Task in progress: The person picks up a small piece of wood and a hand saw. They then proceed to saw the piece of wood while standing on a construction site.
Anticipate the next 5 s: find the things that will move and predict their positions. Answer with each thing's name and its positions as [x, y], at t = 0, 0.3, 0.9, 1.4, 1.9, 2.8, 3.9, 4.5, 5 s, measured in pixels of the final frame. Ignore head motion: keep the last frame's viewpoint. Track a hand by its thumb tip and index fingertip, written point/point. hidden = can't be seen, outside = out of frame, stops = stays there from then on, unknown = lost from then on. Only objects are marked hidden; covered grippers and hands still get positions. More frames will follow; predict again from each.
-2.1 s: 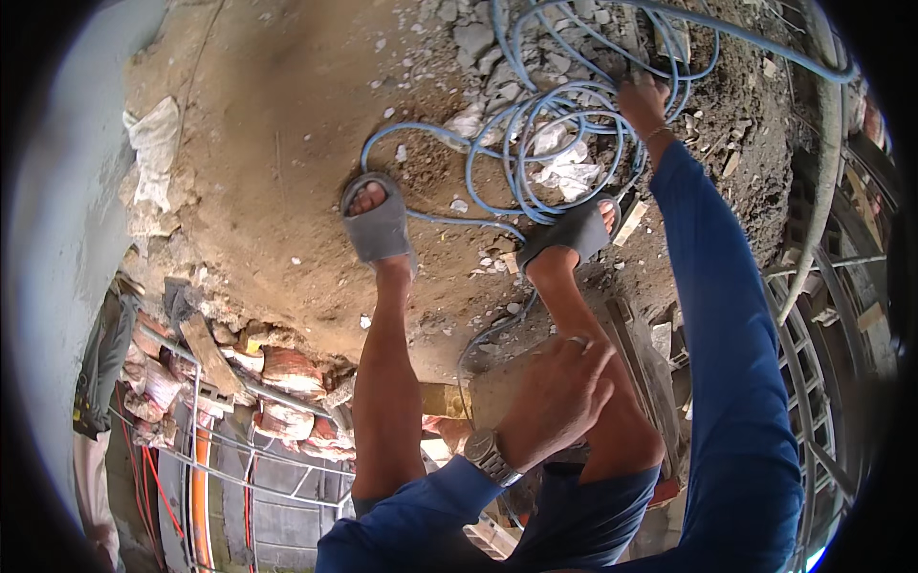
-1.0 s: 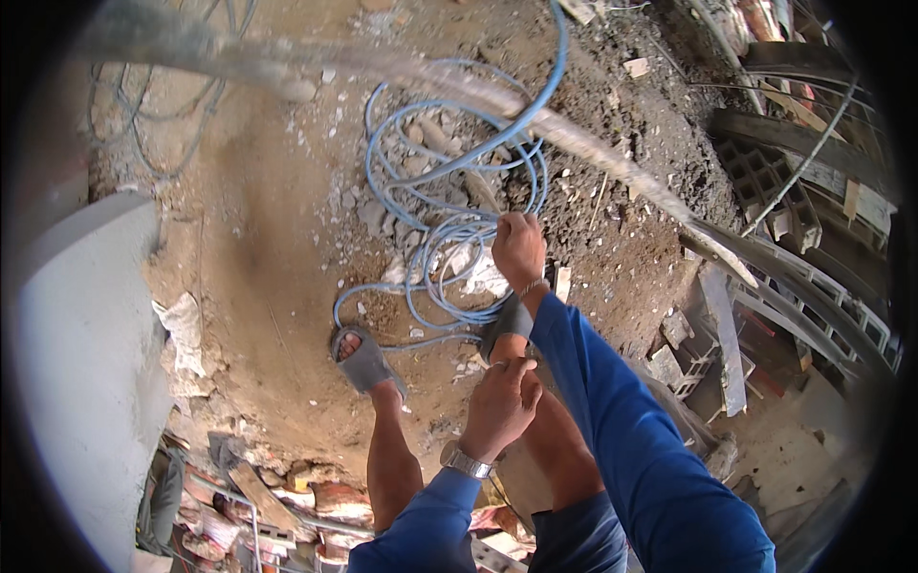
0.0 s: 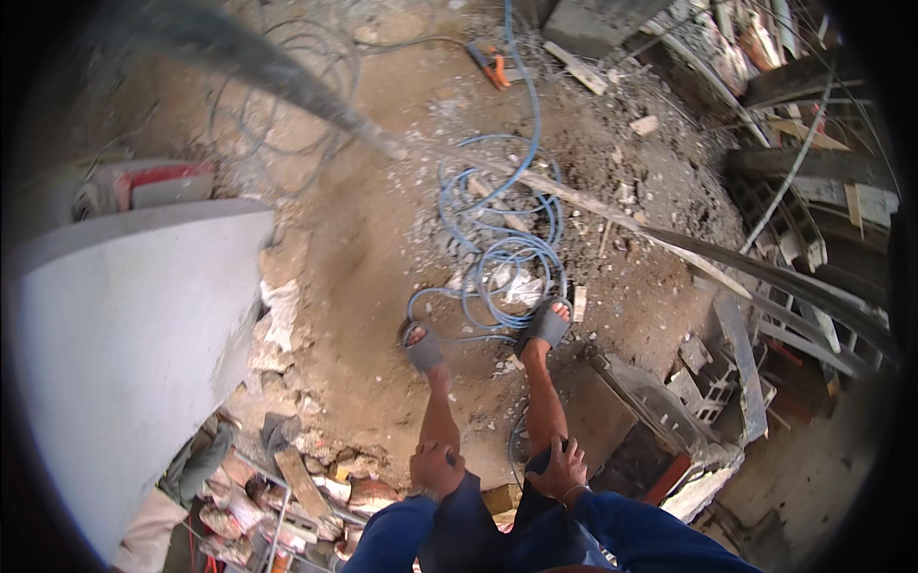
left hand: [457, 457]/[450, 454] [461, 451]/[453, 445] [474, 449]/[456, 437] [466, 449]/[452, 439] [454, 452]/[448, 450] [447, 438]/[439, 437] [365, 143]/[371, 120] [317, 125]/[312, 129] [315, 136]/[311, 137]
right hand: [532, 477]/[560, 439] [537, 471]/[562, 433] [556, 459]/[573, 414] [557, 455]/[573, 411] [545, 458]/[565, 425] [534, 466]/[557, 439] [535, 406]/[567, 391] [519, 348]/[525, 342] [563, 292]/[563, 293]

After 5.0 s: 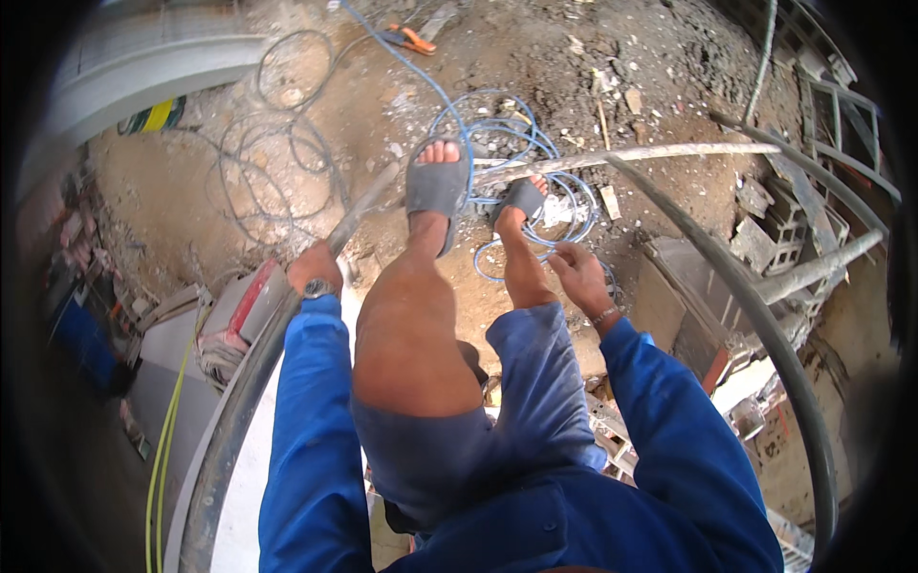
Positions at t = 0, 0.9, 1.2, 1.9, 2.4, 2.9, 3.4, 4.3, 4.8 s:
small weathered wooden board: outside outside outside outside outside outside [618, 73] [592, 225] [537, 361]
left hand: [324, 257]/[322, 254] [327, 265]/[323, 259] [319, 291]/[311, 269] [321, 314]/[303, 299] [327, 326]/[307, 311] [336, 303]/[320, 293] [332, 270]/[318, 260] [332, 254]/[318, 234] [351, 232]/[345, 206]
right hand: [553, 257]/[560, 249] [557, 139]/[559, 143] [576, 67]/[581, 76] outside/[600, 0] outside outside [652, 84]/[566, 43] [570, 312]/[588, 286] [547, 400]/[560, 387]

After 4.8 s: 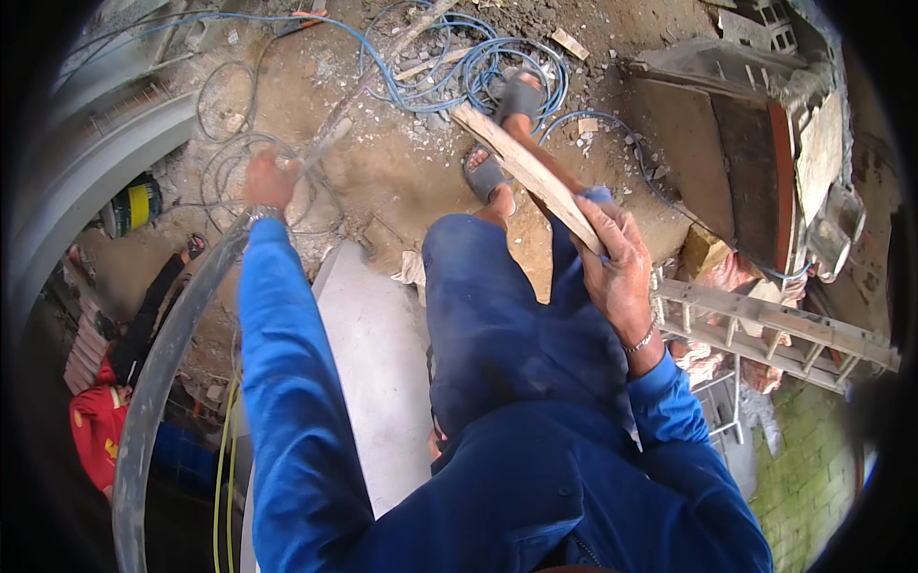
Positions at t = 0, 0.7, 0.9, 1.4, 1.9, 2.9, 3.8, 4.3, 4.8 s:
small weathered wooden board: [528, 172] [653, 371] [710, 392] [794, 438] [721, 372] [840, 271] [829, 322] hidden hidden
left hand: [293, 167]/[277, 146] [613, 303]/[588, 298] [653, 309]/[635, 308] [773, 387]/[752, 405] [697, 335]/[675, 326] [772, 175]/[728, 144] [769, 224]/[738, 200] unknown
right hand: [581, 233]/[585, 201] [667, 279]/[652, 292] [721, 290]/[691, 308] [766, 309]/[760, 285] [707, 305]/[705, 282] unknown

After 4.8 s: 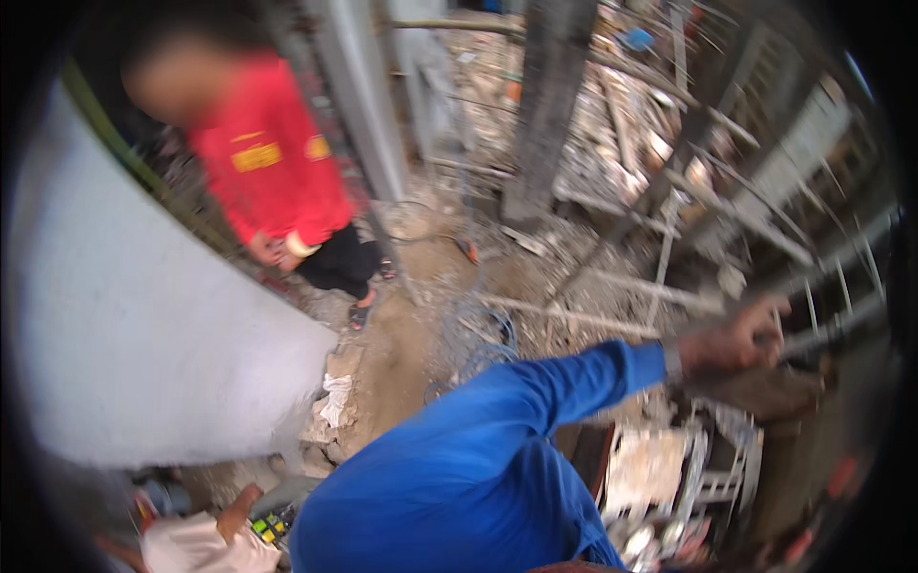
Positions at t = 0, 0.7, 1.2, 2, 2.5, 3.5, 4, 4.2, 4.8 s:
small weathered wooden board: [760, 391] [582, 415] [565, 451] [552, 526] [552, 559] [577, 558] [571, 560] stops
hand saw with orange and black handle: hidden [599, 429] [584, 470] [454, 538] [433, 568] outside outside outside outside
left hand: [774, 360]/[786, 311] [610, 408]/[603, 421] [596, 447]/[581, 452] [537, 518]/[555, 518] [532, 558]/[554, 552] [567, 549]/[589, 560] [558, 563]/[577, 567] [558, 562]/[577, 566] [558, 555]/[572, 562]
right hand: [811, 494]/[832, 485] [565, 508]/[598, 507] [521, 492]/[545, 503] [443, 525]/[434, 529] [417, 561]/[414, 564] outside outside outside outside

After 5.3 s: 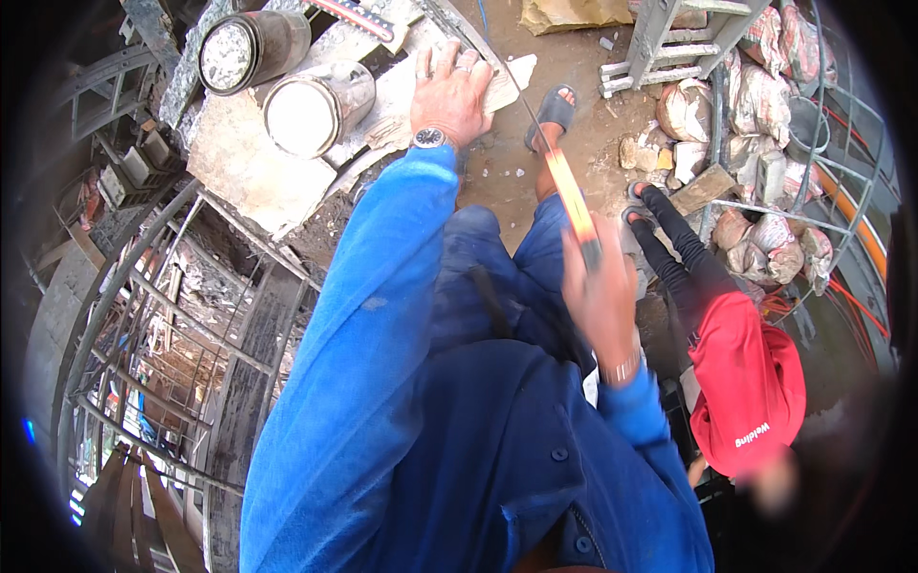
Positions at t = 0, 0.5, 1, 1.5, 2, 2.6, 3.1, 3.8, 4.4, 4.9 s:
hand saw with orange and black handle: [536, 126] [539, 125] [553, 156] [511, 86] [534, 102] [503, 64] [522, 91] [519, 68] [539, 115] [585, 155]
right hand: [569, 233]/[585, 211] [577, 232]/[593, 210] [589, 264]/[602, 245] [562, 187]/[578, 156] [593, 223]/[610, 197] [552, 152]/[569, 131] [569, 186]/[584, 165] [570, 173]/[583, 153] [580, 217]/[597, 201] [610, 240]/[621, 230]

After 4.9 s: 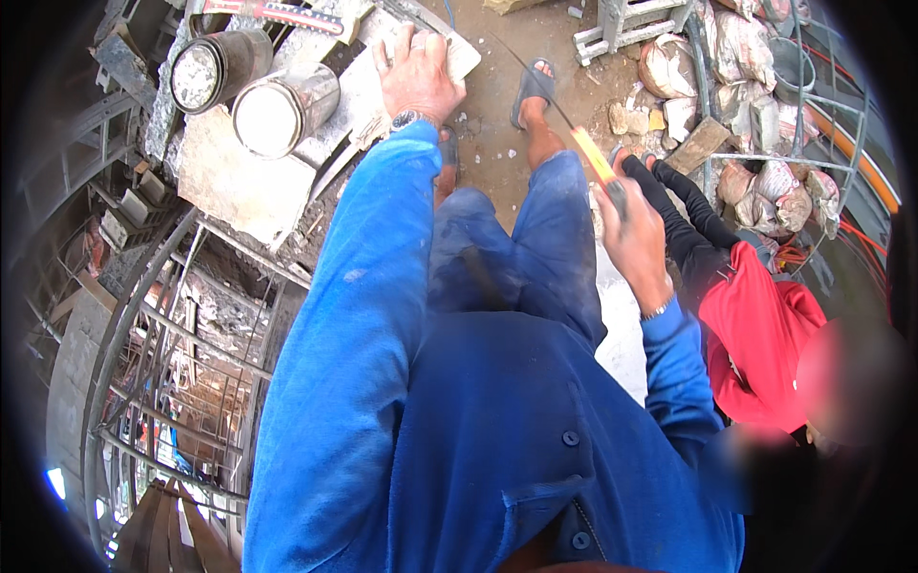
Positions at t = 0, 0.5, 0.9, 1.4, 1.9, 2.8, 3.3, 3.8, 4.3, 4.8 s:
small weathered wooden board: [442, 62] [438, 103] [465, 244] [472, 304] [543, 316] [448, 152] [443, 74] [460, 82] [464, 71] [484, 88]
hand saw with orange and black handle: [559, 110] [569, 197] [594, 220] [586, 253] [625, 224] [597, 223] [621, 169] [547, 135] [504, 137] [514, 157]
left hand: [453, 76]/[436, 41] [455, 96]/[434, 40] [351, 222]/[386, 175] [384, 359]/[400, 260] [480, 434]/[496, 383] [408, 126]/[404, 115] [396, 36]/[378, 25] [412, 42]/[395, 38] [412, 32]/[407, 25] [455, 108]/[444, 98]
right hand: [601, 192]/[611, 181] [583, 269]/[595, 253] [612, 305]/[597, 274] [575, 319]/[583, 292] [627, 266]/[624, 255] [598, 253]/[589, 255] [603, 249]/[619, 227] [597, 250]/[610, 214] [553, 261]/[569, 231] [557, 273]/[570, 250]

